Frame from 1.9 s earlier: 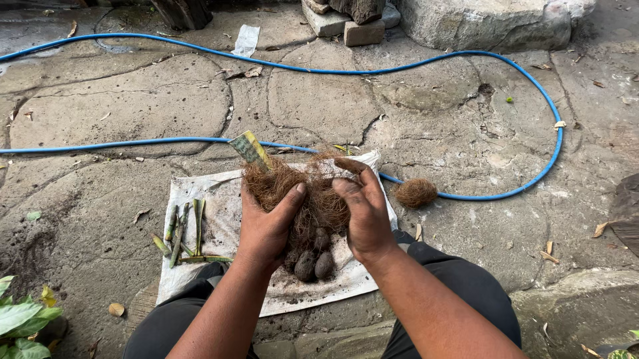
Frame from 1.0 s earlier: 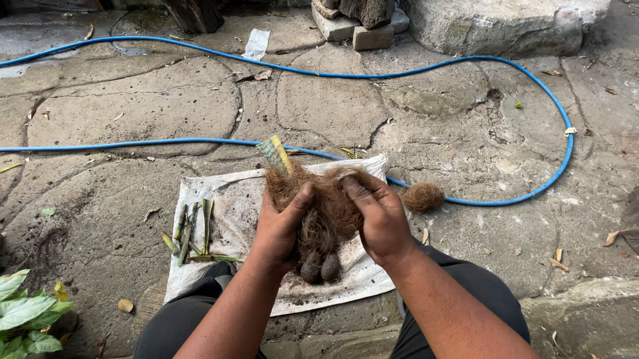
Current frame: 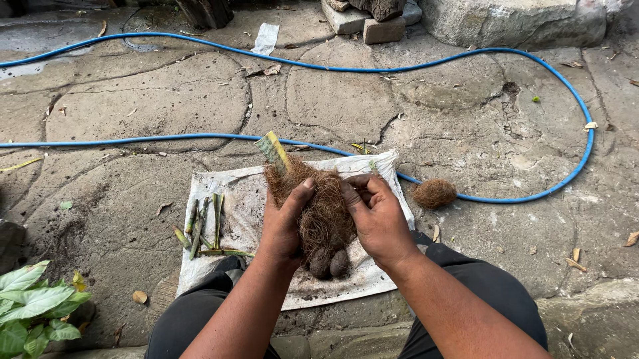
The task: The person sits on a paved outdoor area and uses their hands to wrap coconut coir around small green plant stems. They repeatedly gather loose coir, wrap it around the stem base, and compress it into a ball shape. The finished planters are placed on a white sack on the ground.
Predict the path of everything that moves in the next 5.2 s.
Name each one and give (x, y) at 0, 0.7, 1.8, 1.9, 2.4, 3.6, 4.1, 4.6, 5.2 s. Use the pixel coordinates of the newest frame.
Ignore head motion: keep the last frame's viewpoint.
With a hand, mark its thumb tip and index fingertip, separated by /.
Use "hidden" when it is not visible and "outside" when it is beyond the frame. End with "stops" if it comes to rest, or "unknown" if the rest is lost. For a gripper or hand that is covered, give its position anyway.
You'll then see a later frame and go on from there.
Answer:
striped leaf cutting in a soil ball: (284, 169) (307, 175) (334, 175) (336, 177) (340, 174) (326, 181) (309, 169) (302, 166) (303, 169)
bunch of loose brown coconut coir: (321, 209) (328, 206) (337, 230) (338, 231) (335, 227) (339, 223) (333, 205) (318, 198) (310, 190)
left hand: (308, 184)/(301, 168) (269, 180)/(308, 170) (333, 205)/(330, 185) (336, 208)/(336, 184) (318, 190)/(339, 193) (323, 194)/(323, 181) (303, 183)/(309, 174) (293, 176)/(310, 164) (331, 198)/(315, 174)
right hand: (346, 188)/(342, 187) (384, 180)/(376, 167) (343, 210)/(333, 183) (341, 212)/(329, 187) (345, 201)/(340, 176) (383, 181)/(375, 169) (331, 224)/(364, 178) (336, 212)/(333, 183) (338, 216)/(338, 179)

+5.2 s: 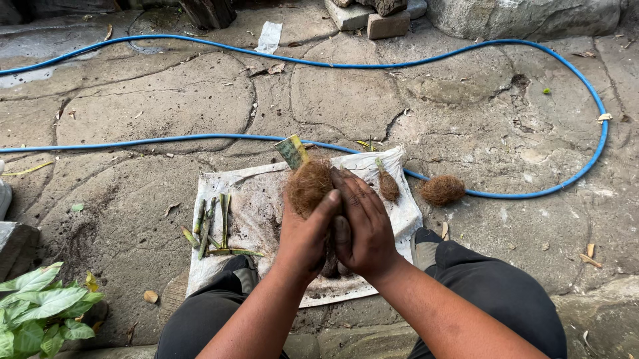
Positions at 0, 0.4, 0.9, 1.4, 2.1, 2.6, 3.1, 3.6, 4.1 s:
striped leaf cutting in a soil ball: (303, 168) (318, 168) (338, 174) (356, 176) (435, 157) (392, 179) (353, 201) (343, 199) (346, 195)
bunch of loose brown coconut coir: (310, 188) (321, 189) (338, 200) (345, 197) (397, 177) (356, 195) (339, 205) stops
left hand: (331, 196)/(315, 172) (344, 199)/(324, 172) (355, 213)/(327, 186) (347, 208)/(335, 183) (319, 211)/(308, 189) (312, 201)/(341, 188) (322, 194)/(348, 193) (310, 191)/(343, 188) (311, 200)/(339, 195)
right hand: (338, 215)/(337, 177) (350, 233)/(342, 189) (375, 200)/(351, 169) (357, 196)/(345, 182) (402, 151)/(408, 145) (357, 181)/(361, 173) (324, 234)/(324, 189) (312, 217)/(325, 186) (312, 215)/(327, 185)

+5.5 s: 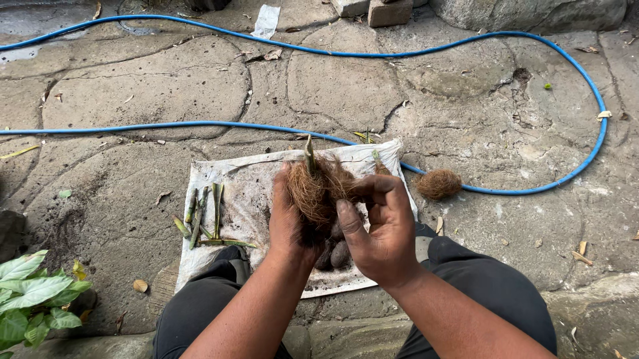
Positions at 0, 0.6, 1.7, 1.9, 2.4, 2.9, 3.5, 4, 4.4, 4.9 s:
striped leaf cutting in a soil ball: (312, 176) (328, 159) (386, 189) (386, 193) (386, 214) (351, 201) (352, 202) (338, 201) (335, 191) (341, 192)
bunch of loose brown coconut coir: (318, 191) (318, 175) (366, 192) (364, 201) (367, 228) (343, 216) (348, 220) (340, 222) (336, 210) (337, 211)
left hand: (280, 169)/(318, 163) (325, 181)/(319, 171) (320, 192)/(337, 182) (324, 188)/(351, 180) (340, 201)/(368, 209) (329, 183)/(369, 198) (334, 204)/(361, 214) (325, 209)/(344, 214) (317, 193)/(348, 197) (316, 199)/(347, 196)
right hand: (342, 206)/(356, 184) (348, 227)/(353, 190) (352, 184)/(348, 178) (343, 208)/(338, 187) (347, 238)/(348, 228) (330, 236)/(329, 207) (336, 245)/(327, 212) (324, 249)/(319, 205) (315, 231)/(310, 196) (322, 238)/(315, 202)

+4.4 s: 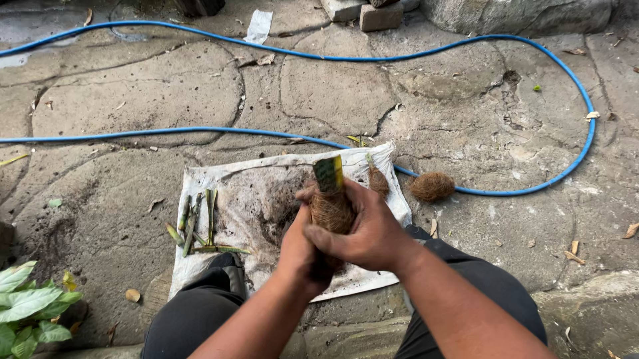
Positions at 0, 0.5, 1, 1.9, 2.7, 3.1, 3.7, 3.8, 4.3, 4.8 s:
striped leaf cutting in a soil ball: (330, 193) (336, 194) (343, 196) (373, 181) (352, 193) (351, 188) (379, 153) (370, 154) (321, 173) (323, 166)
bunch of loose brown coconut coir: (332, 212) (332, 213) (334, 210) (346, 194) (340, 217) (339, 219) (358, 184) (356, 191) (338, 199) (328, 189)
left hand: (312, 195)/(344, 199) (312, 201)/(342, 198) (306, 203)/(335, 200) (336, 207)/(331, 188) (319, 186)/(348, 177) (320, 185)/(346, 186) (327, 190)/(325, 168) (333, 195)/(315, 173) (317, 184)/(323, 182) (356, 210)/(318, 167)
right hand: (310, 234)/(305, 199) (317, 241)/(310, 204) (310, 231)/(312, 197) (348, 183)/(345, 177) (340, 212)/(325, 183) (345, 191)/(338, 171) (368, 169)/(363, 160) (374, 170)/(358, 165) (409, 169)/(411, 149) (349, 178)/(345, 171)

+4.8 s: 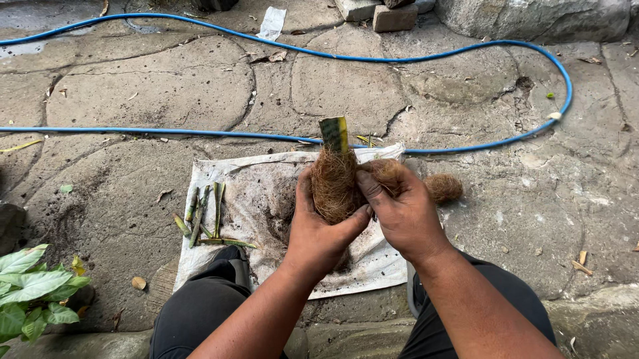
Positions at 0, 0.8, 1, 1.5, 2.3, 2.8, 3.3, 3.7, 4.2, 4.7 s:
striped leaf cutting in a soil ball: (335, 165) (336, 170) (333, 178) (309, 186) (309, 190) (332, 208) (306, 228) (306, 232) (390, 251) (390, 251)
bunch of loose brown coconut coir: (340, 187) (355, 174) (370, 179) (380, 175) (409, 158) (492, 125) (518, 146) (464, 127) (345, 127) (328, 173)
left hand: (368, 210)/(330, 166) (334, 179)/(347, 165) (315, 171)/(353, 173) (320, 181)/(317, 175) (316, 186)/(317, 162) (351, 219)/(328, 207) (319, 246)/(293, 228) (307, 219)/(274, 208) (337, 161)/(303, 122) (334, 189)/(317, 167)
right hand: (362, 177)/(357, 171) (369, 171)/(368, 160) (390, 159)/(377, 151) (413, 150)/(397, 143) (396, 161)/(383, 157) (482, 133)/(457, 119) (525, 175)/(475, 168) (464, 143)/(419, 133) (354, 143)/(337, 144) (367, 173)/(367, 156)

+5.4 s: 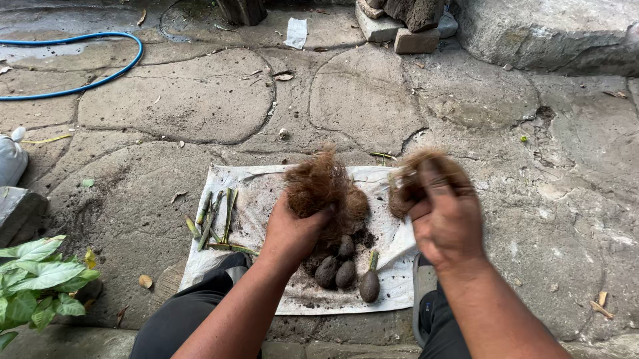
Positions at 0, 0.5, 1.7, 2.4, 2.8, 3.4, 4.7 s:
bunch of loose brown coconut coir: (319, 189) (355, 207) (350, 221) (357, 219) (366, 214) (355, 220) (358, 230)
left hand: (332, 209)/(318, 188) (357, 231)/(332, 198) (330, 201)/(343, 202) (344, 216)/(340, 200) (363, 237)/(353, 206) (347, 209)/(338, 196) (352, 215)/(349, 199)
right hand: (430, 167)/(426, 163) (361, 212)/(367, 191) (376, 205)/(371, 201) (378, 211)/(368, 198) (383, 197)/(377, 192) (372, 213)/(379, 196) (386, 211)/(374, 197)

